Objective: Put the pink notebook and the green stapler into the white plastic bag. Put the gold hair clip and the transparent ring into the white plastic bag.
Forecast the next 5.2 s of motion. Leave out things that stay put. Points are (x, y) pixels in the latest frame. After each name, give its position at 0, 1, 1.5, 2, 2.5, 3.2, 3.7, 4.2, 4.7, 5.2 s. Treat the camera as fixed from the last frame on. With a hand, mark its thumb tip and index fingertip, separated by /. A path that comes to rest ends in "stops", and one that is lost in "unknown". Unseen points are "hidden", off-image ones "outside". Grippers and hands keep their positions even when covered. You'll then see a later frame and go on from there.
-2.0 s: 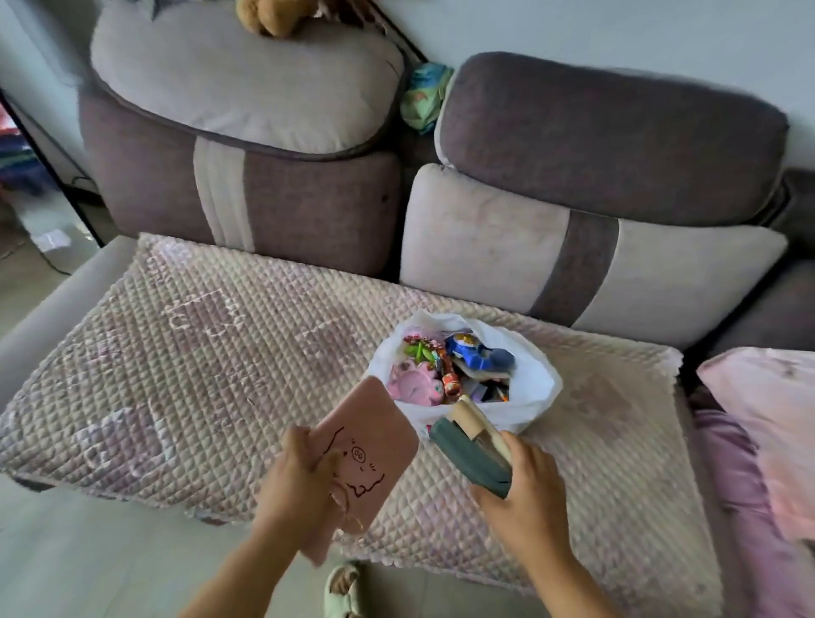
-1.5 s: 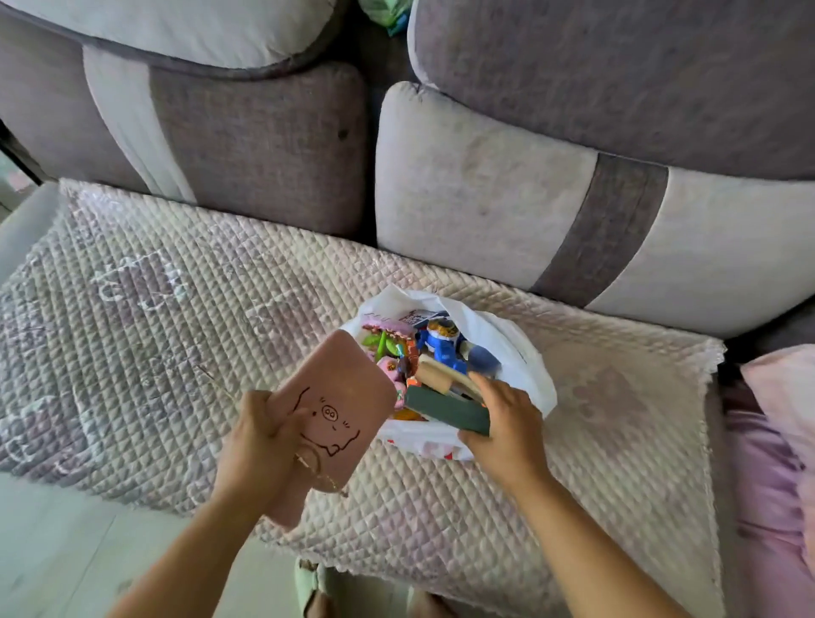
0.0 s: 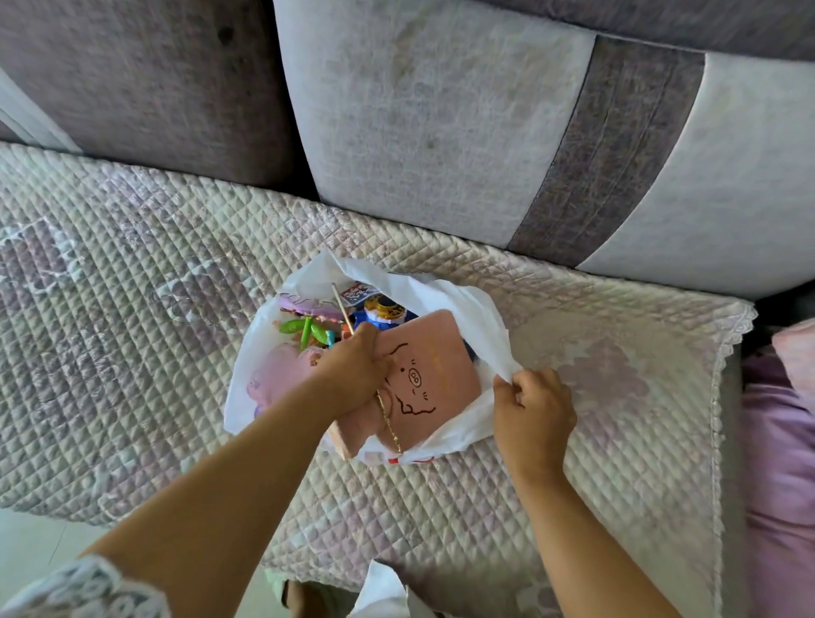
pink pig-print hot water bottle: (414, 380) (437, 378) (432, 341) (426, 377) (425, 374) (433, 369) (440, 390) (423, 385) stops
left hand: (393, 355)/(380, 347) (405, 348)/(433, 303) (395, 305)/(431, 280) (408, 322)/(431, 306) (428, 369)/(399, 298) (419, 352)/(410, 323) (405, 402)/(412, 365) (311, 430)/(318, 406) outside unknown
right hand: (502, 384)/(507, 401) (496, 363)/(533, 337) (523, 323)/(530, 353) (489, 314)/(487, 301) (504, 309)/(500, 295) (470, 368)/(492, 314) (456, 372)/(482, 324) (412, 400)/(418, 366) outside unknown

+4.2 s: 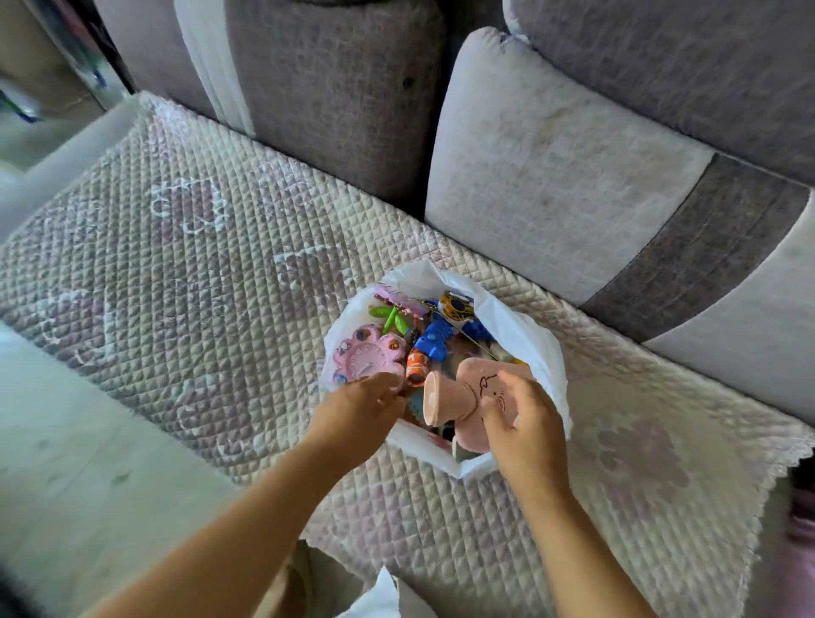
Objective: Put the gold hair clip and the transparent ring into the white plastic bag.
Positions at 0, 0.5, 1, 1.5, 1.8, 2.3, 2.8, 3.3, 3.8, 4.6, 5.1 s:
gold hair clip: hidden hidden outside outside outside outside outside outside outside outside (122, 394)
transparent ring-shaped protractor: hidden hidden hidden outside outside outside outside outside outside outside (293, 496)
left hand: (399, 393)/(405, 377) outside/(25, 555) outside outside outside outside outside outside outside outside (71, 424)/(98, 402)
right hand: (487, 395)/(497, 370) (129, 522)/(146, 518) outside outside outside outside outside outside outside outside (255, 534)/(288, 483)

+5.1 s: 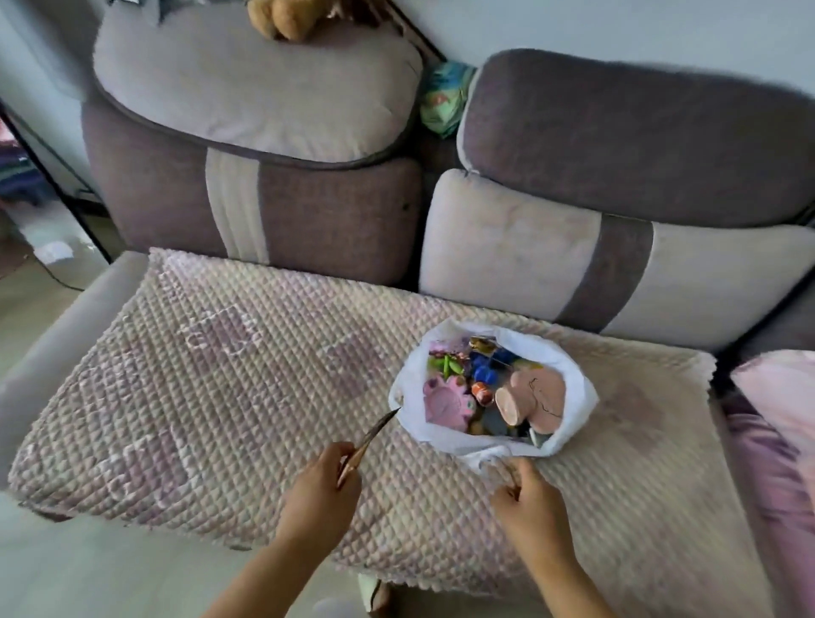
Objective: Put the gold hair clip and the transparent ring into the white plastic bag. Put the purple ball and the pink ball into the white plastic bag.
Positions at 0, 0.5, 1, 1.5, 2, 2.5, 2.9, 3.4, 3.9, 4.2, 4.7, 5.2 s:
gold hair clip: (365, 443) (448, 386) (476, 372) (501, 369) (504, 374) (503, 381) (503, 381) hidden hidden hidden hidden hidden
transparent ring-shaped protractor: (499, 468) (539, 418) (531, 374) hidden hidden hidden hidden hidden hidden hidden hidden hidden
left hand: (354, 468)/(360, 450) (438, 395)/(441, 383) (475, 378)/(473, 364) (507, 367)/(507, 356) (510, 368)/(509, 358) (461, 426)/(458, 420) outside outside outside outside outside outside
right hand: (502, 487)/(499, 455) (544, 430)/(535, 418) (537, 382)/(534, 366) (575, 364)/(581, 372) (573, 366)/(579, 372) (520, 394)/(521, 391) (350, 569)/(362, 564) outside outside outside outside outside

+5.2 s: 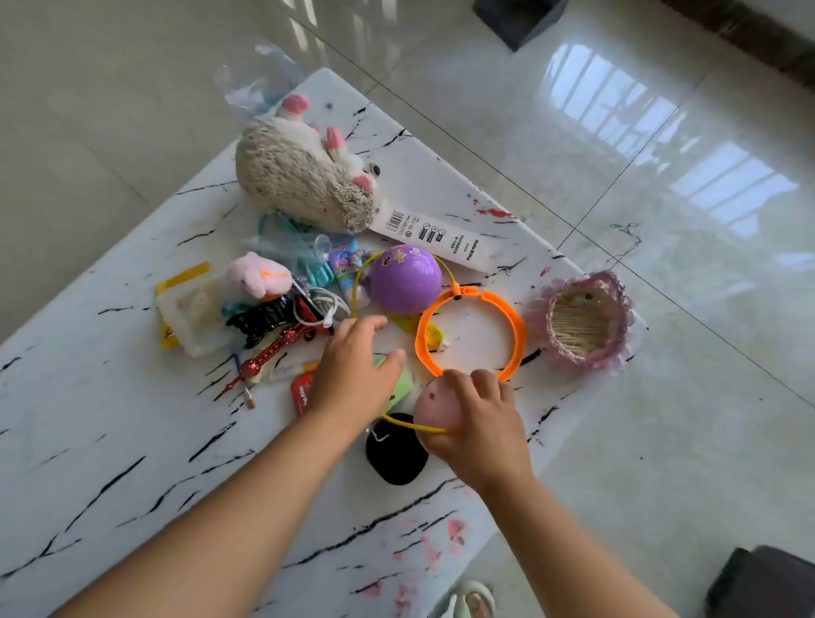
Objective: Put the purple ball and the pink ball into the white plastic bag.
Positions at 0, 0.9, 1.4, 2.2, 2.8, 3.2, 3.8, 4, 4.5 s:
purple ball: (405, 280) (405, 280) (405, 280) (409, 282) (415, 292) (413, 381) outside outside hidden
pink ball with yellow cord and orange ring: (446, 410) (456, 398) (477, 371) (499, 419) (504, 434) (564, 513) outside hidden hidden
left hand: (397, 350)/(385, 319) (393, 233)/(374, 259) (392, 269)/(415, 253) (409, 305)/(400, 284) (441, 326)/(417, 254) (452, 440)/(405, 340) outside unknown
right hand: (424, 427)/(445, 371) (422, 407)/(471, 350) (432, 400)/(522, 299) (455, 432)/(497, 355) (465, 442)/(513, 378) (518, 523)/(579, 451) outside unknown

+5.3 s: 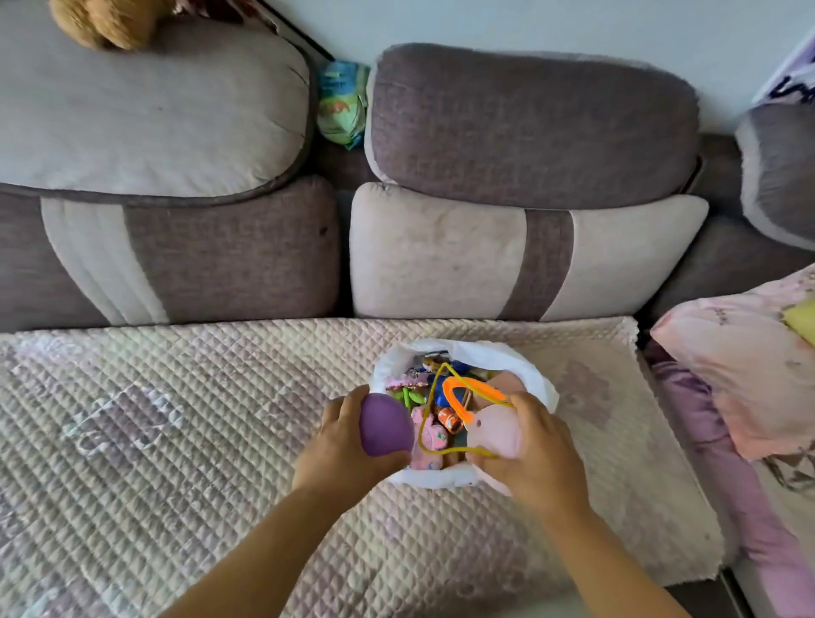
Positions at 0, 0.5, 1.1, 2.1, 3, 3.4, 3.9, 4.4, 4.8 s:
white plastic bag: (461, 410) (461, 410) (461, 410) (461, 410) (451, 417) (455, 403) (463, 400) (454, 405) (469, 387)
purple ball: (383, 426) (425, 360) (429, 366) (405, 387) (478, 348) (520, 347) stops
pink ball with yellow cord and orange ring: (497, 436) (497, 357) (496, 385) (445, 396) (451, 390) stops
left hand: (409, 454)/(367, 382) (444, 383)/(397, 341) (444, 389)/(399, 356) (423, 408)/(371, 382) (488, 384)/(453, 337) (528, 376)/(493, 338) (420, 359)/(411, 350) (376, 425)/(374, 441) (389, 385)/(389, 402)
right hand: (467, 454)/(504, 395) (470, 384)/(484, 343) (471, 417)/(464, 378) (444, 434)/(446, 387) (528, 376)/(542, 368) (538, 346)/(542, 347) (526, 356)/(532, 345) (516, 362)/(515, 355) (538, 337)/(544, 351)

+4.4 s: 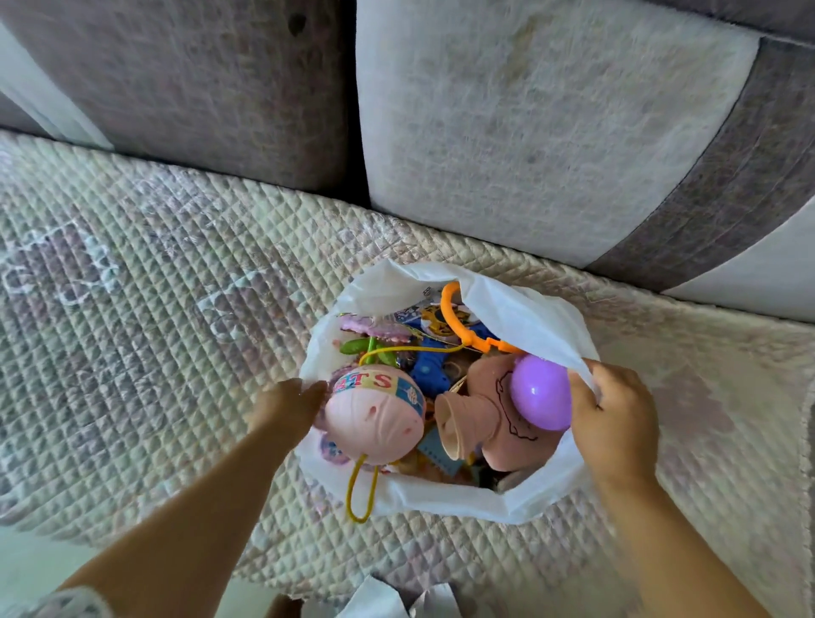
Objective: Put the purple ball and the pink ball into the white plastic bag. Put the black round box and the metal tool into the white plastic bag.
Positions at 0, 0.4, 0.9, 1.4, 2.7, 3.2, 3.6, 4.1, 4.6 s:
white plastic bag: (446, 392) (464, 392) (498, 361) (492, 364) hidden hidden hidden hidden hidden
left hand: (317, 382)/(309, 403) (321, 346)/(312, 376) (363, 321)/(356, 348) (457, 433)/(386, 325) outside unknown
right hand: (574, 373)/(579, 358) (642, 349)/(639, 377) (657, 356)/(663, 364) (625, 412)/(634, 370) outside unknown

